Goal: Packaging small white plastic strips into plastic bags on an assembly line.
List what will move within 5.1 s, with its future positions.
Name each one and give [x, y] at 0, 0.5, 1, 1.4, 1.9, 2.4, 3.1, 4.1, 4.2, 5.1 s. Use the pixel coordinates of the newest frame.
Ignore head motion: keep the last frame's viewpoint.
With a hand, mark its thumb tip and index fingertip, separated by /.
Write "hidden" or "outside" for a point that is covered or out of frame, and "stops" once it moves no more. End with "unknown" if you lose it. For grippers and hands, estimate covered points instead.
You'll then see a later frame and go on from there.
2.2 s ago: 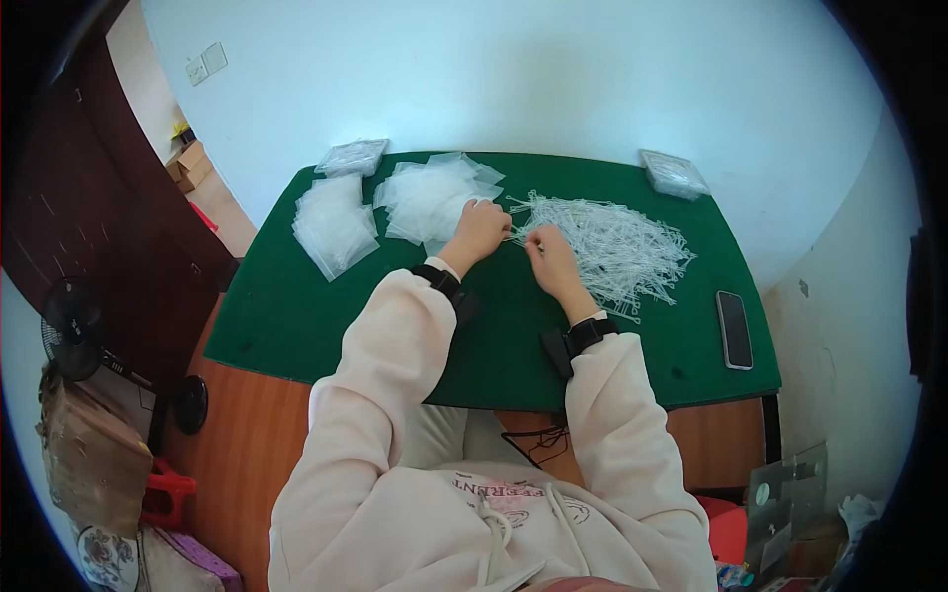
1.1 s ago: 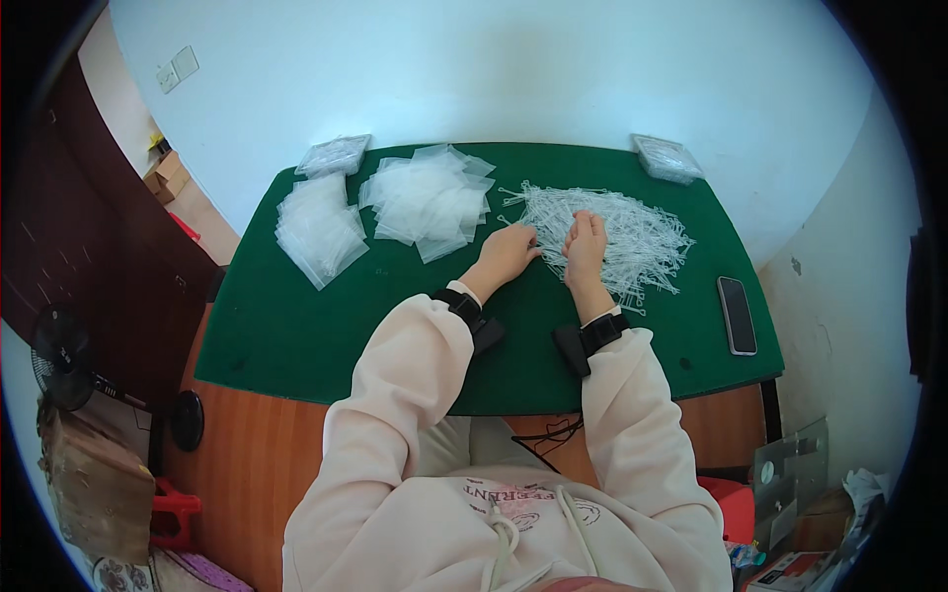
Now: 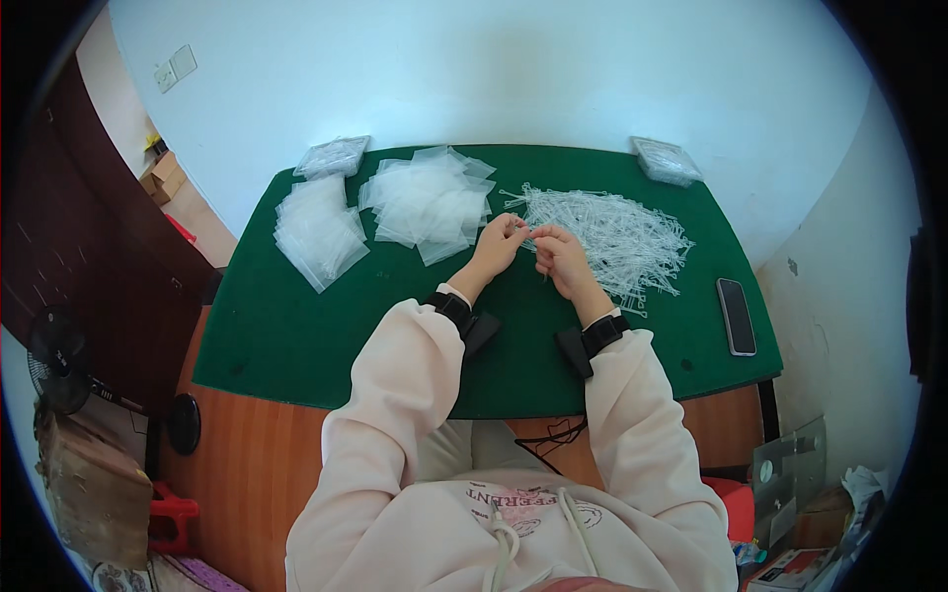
bunch of small white plastic strips: [538, 246] [572, 242] [571, 253] [573, 239] [538, 238] [530, 245] [525, 248] [581, 243] [579, 244] [573, 237]
left hand: [526, 225]/[524, 227] [535, 256]/[536, 252] [529, 251]/[526, 252] [525, 236]/[520, 236] [522, 220]/[530, 228] [529, 223]/[538, 226] [530, 224]/[537, 227] [533, 257]/[530, 252] [532, 256]/[530, 252] [530, 233]/[527, 233]
right hand: [540, 239]/[534, 235] [565, 238]/[565, 234] [568, 257]/[567, 254] [563, 230]/[567, 232] [552, 226]/[549, 223] [538, 238]/[528, 238] [526, 248]/[523, 253] [571, 237]/[580, 241] [570, 238]/[579, 241] [565, 229]/[564, 223]

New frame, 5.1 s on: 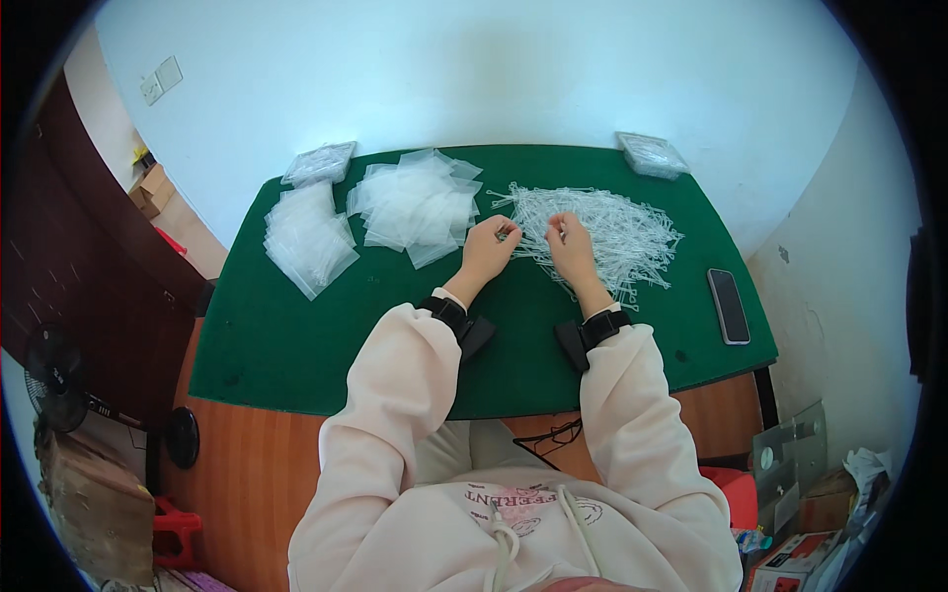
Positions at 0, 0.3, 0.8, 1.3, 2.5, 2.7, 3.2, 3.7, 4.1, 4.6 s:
bunch of small white plastic strips: [561, 235] [541, 236] [542, 241] [518, 254] [513, 251] [512, 250] [569, 230] [557, 241] [556, 252] [565, 238]
left hand: [518, 232]/[515, 233] [528, 238]/[529, 239] [525, 230]/[534, 236] [515, 239]/[526, 231] [501, 217]/[515, 219] [509, 220]/[519, 227] [524, 236]/[520, 238] [515, 256]/[508, 253] [513, 264]/[504, 257] [503, 248]/[496, 246]
right hand: [552, 227]/[552, 221] [545, 230]/[540, 224] [548, 228]/[541, 228] [521, 248]/[519, 246] [519, 246]/[515, 246] [515, 251]/[513, 254] [556, 221]/[560, 227] [552, 237]/[556, 237] [555, 251]/[555, 249] [555, 232]/[558, 230]

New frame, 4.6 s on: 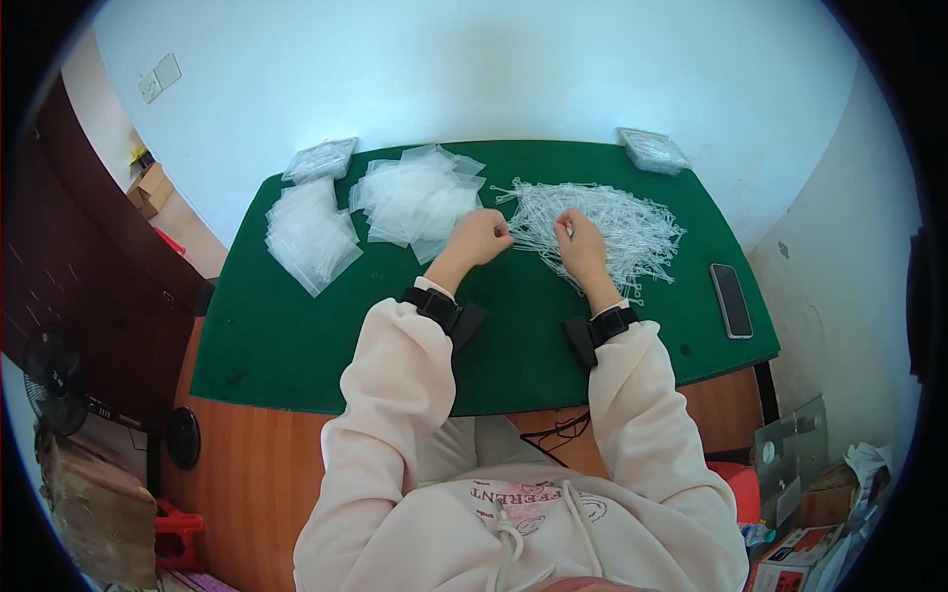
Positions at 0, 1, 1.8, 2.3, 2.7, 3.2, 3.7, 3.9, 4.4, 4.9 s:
bunch of small white plastic strips: [569, 232] [523, 251] [509, 258] [507, 264] [485, 268] [507, 261] [504, 264] [509, 269] [527, 255] [541, 251]
left hand: [507, 243]/[500, 241] [535, 246]/[527, 235] [499, 247]/[509, 249] [496, 252]/[502, 244] [494, 254]/[505, 248] [511, 272]/[511, 241] [508, 272]/[491, 230] [515, 279]/[497, 237] [488, 244]/[485, 216] outside
right hand: [559, 227]/[562, 224] [518, 236]/[514, 248] [513, 247]/[509, 246] [518, 244]/[514, 239] [526, 233]/[519, 235] [495, 263]/[500, 253] [497, 261]/[495, 263] [502, 254]/[498, 261] [526, 230]/[521, 236] [544, 217]/[541, 229]

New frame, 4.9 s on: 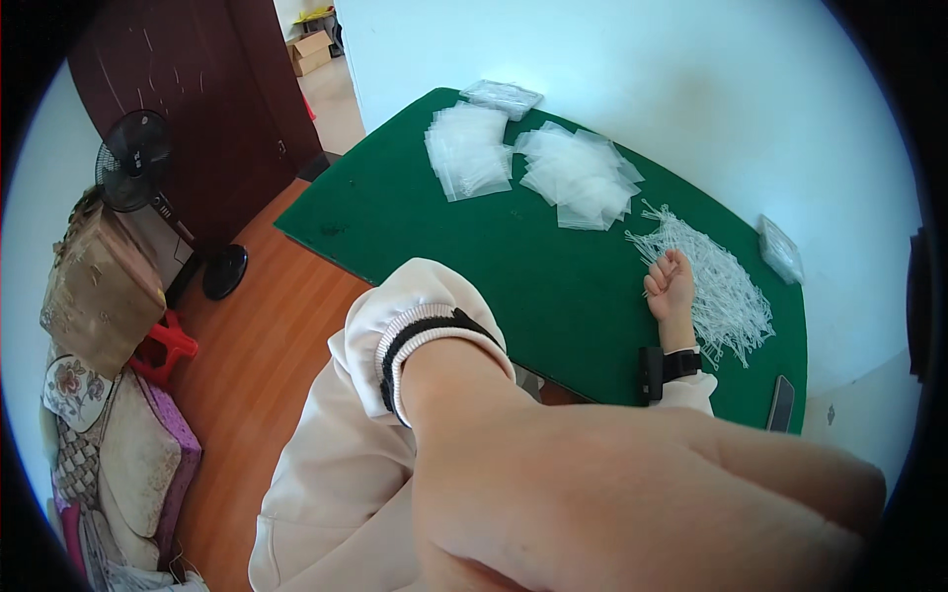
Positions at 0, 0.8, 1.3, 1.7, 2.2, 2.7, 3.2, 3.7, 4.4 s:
bunch of small white plastic strips: [659, 277] [639, 275] [624, 274] [619, 275] [621, 273] [621, 274] [642, 272] [614, 215] [630, 224]
clear plastic zip bag: hidden hidden hidden hidden hidden hidden [579, 180] [621, 187] [595, 188]
left hand: [652, 549]/[676, 554] [785, 372]/[807, 343] [544, 193]/[549, 186] [541, 203]/[537, 195] [544, 219]/[542, 211] [554, 221]/[546, 218] [571, 192]/[567, 189] [597, 200]/[594, 195] [597, 207]/[612, 184]
right hand: [676, 249]/[669, 258] [639, 245]/[634, 264] [619, 254]/[617, 270] [614, 256]/[611, 275] [612, 256]/[617, 278] [609, 262]/[617, 284] [623, 256]/[628, 279] [592, 207]/[610, 200] [622, 210]/[625, 208]

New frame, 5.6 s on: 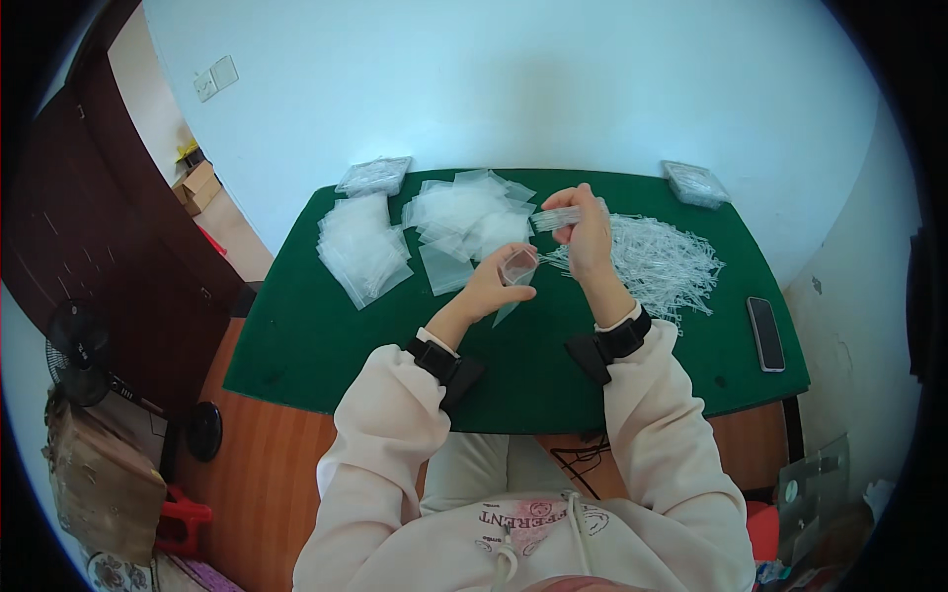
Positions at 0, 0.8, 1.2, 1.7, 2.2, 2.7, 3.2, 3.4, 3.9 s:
bunch of small white plastic strips: [563, 218] [521, 273] [508, 285] [510, 268] [510, 264] [510, 254] [527, 280] [513, 297] [511, 299]
clear plastic zip bag: [512, 284] [512, 293] [503, 296] [506, 265] [507, 258] [505, 248] [521, 275] [509, 288] [505, 290]
left hand: [531, 290]/[532, 252] [524, 307]/[544, 275] [501, 274]/[538, 264] [497, 244]/[532, 247] [512, 257]/[516, 254] [508, 253]/[513, 248] [502, 251]/[509, 252] stops
right hand: [572, 185]/[558, 214] [511, 240]/[521, 257] [516, 233]/[521, 237] [519, 234]/[530, 232] [530, 230]/[539, 231] [533, 225]/[537, 226] [527, 235]/[531, 230] [521, 250]/[525, 246] [509, 253]/[517, 255]

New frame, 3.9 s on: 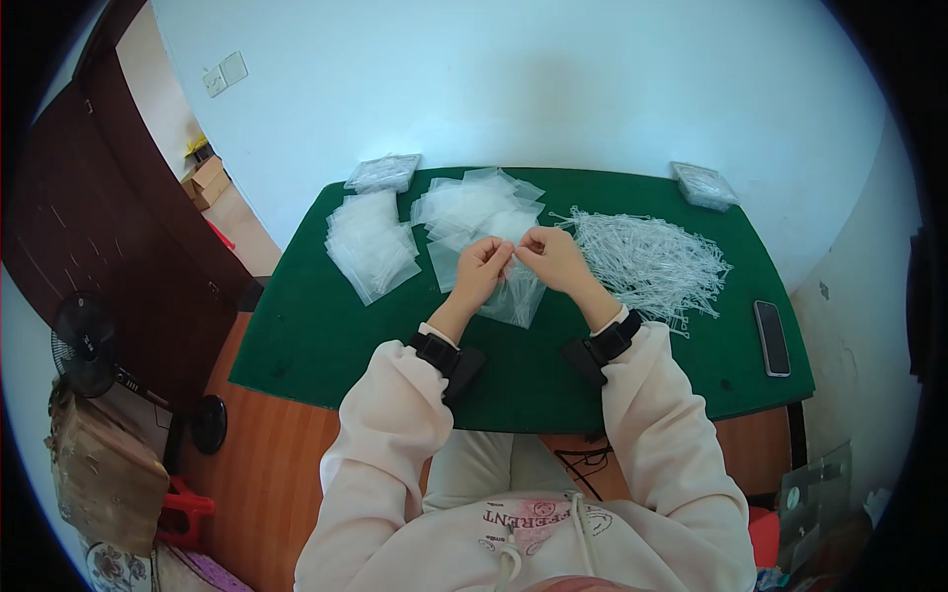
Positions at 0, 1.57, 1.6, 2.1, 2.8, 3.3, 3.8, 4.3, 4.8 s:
bunch of small white plastic strips: [518, 297] [555, 273] [554, 274] [551, 287] [535, 305] [534, 293] [538, 303] [541, 295] [535, 293]
clear plastic zip bag: [512, 289] [557, 267] [555, 268] [554, 281] [536, 298] [535, 285] [539, 295] [543, 289] [537, 287]
left hand: [511, 246]/[513, 255] [527, 264]/[525, 272] [525, 264]/[524, 273] [529, 261]/[525, 261] [518, 264]/[516, 264] [510, 260]/[507, 263] [519, 268]/[514, 266] [515, 266]/[509, 266] [512, 263]/[506, 262]
right hand: [517, 251]/[524, 253] [552, 222]/[555, 230] [553, 221]/[554, 230] [533, 234]/[531, 242] [525, 259]/[529, 258] [542, 245]/[549, 247] [532, 264]/[533, 262] [541, 251]/[543, 250] [543, 248]/[548, 248]

